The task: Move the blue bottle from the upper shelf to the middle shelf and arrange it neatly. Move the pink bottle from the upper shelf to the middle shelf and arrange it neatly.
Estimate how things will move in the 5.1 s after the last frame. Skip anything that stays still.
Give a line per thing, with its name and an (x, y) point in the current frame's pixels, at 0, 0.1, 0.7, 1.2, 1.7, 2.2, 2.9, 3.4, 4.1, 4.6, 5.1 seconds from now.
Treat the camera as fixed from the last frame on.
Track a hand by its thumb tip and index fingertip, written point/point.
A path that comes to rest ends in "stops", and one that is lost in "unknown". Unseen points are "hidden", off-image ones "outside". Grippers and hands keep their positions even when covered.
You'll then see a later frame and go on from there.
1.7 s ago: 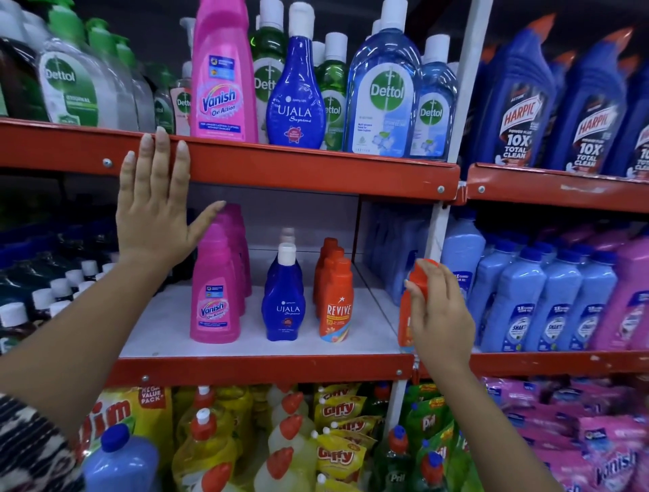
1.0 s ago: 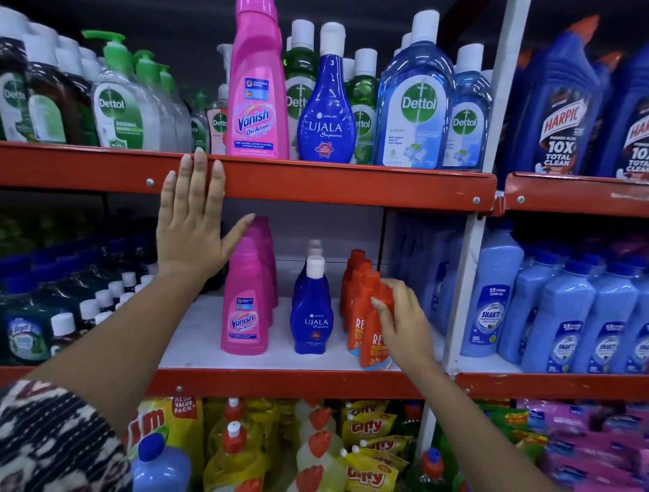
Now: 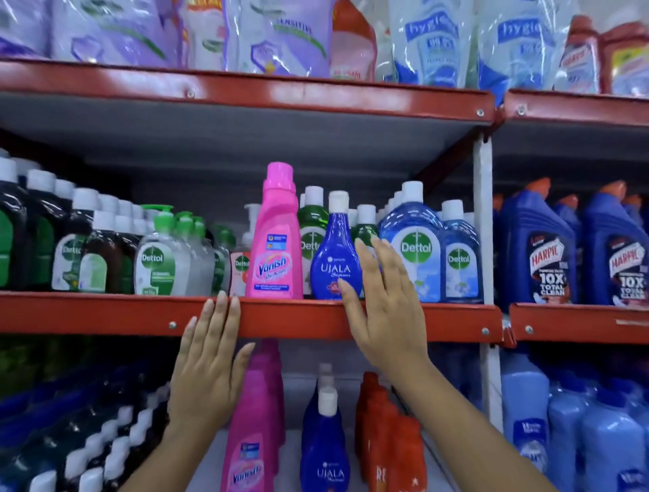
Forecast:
blue Ujala bottle: (336, 254) (336, 254) (335, 253) (348, 246) (350, 361) (345, 471) stops
pink Vanish bottle: (276, 236) (276, 236) (276, 236) (276, 236) (276, 236) (276, 236) (276, 236) (276, 236) (281, 235) (296, 215) (310, 317)
left hand: (249, 338)/(227, 300) (248, 337)/(228, 300) (247, 337)/(228, 299) (250, 332)/(221, 294) (248, 326)/(220, 288) (244, 324)/(218, 287) (243, 323)/(217, 285) (246, 323)/(219, 288) stops
right hand: (347, 283)/(362, 246) (339, 256)/(355, 221) (324, 209)/(342, 191) (337, 175)/(356, 151) (339, 288)/(358, 259) (340, 411)/(354, 387) (326, 439)/(355, 395) (291, 309)/(319, 265) (261, 187)/(288, 158) (287, 145)/(320, 117) (297, 239)/(332, 210)

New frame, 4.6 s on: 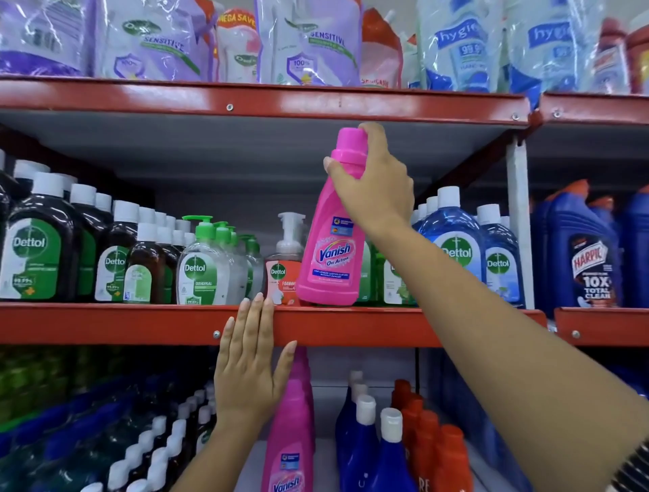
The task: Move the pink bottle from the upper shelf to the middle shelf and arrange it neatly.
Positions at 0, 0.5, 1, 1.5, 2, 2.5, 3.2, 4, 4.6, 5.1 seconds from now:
orange Revive bottle: (451, 466) (451, 466) (451, 466) (451, 466) (451, 466) (451, 466) (451, 466) (451, 466) (451, 466) (453, 491)
blue Ujala bottle: (391, 467) (391, 467) (391, 467) (391, 467) (391, 467) (391, 467) (391, 467) (381, 491) outside outside
pink Vanish bottle: (336, 223) (362, 325) (327, 436) (300, 472) (302, 464) (292, 468) (285, 470) stops
left hand: (290, 335)/(262, 298) (291, 337)/(262, 299) (286, 335)/(259, 298) (287, 333)/(262, 298) (288, 461)/(270, 417) outside/(274, 469) outside/(266, 464) outside/(363, 467) (342, 491)/(354, 465) outside/(446, 475)
right hand: (331, 154)/(362, 126) (352, 247)/(383, 218) (314, 384)/(342, 346) (286, 420)/(313, 384) (302, 476)/(327, 431) outside/(308, 472) outside/(303, 470) outside/(395, 473) outside/(434, 467) (472, 483)/(463, 477)

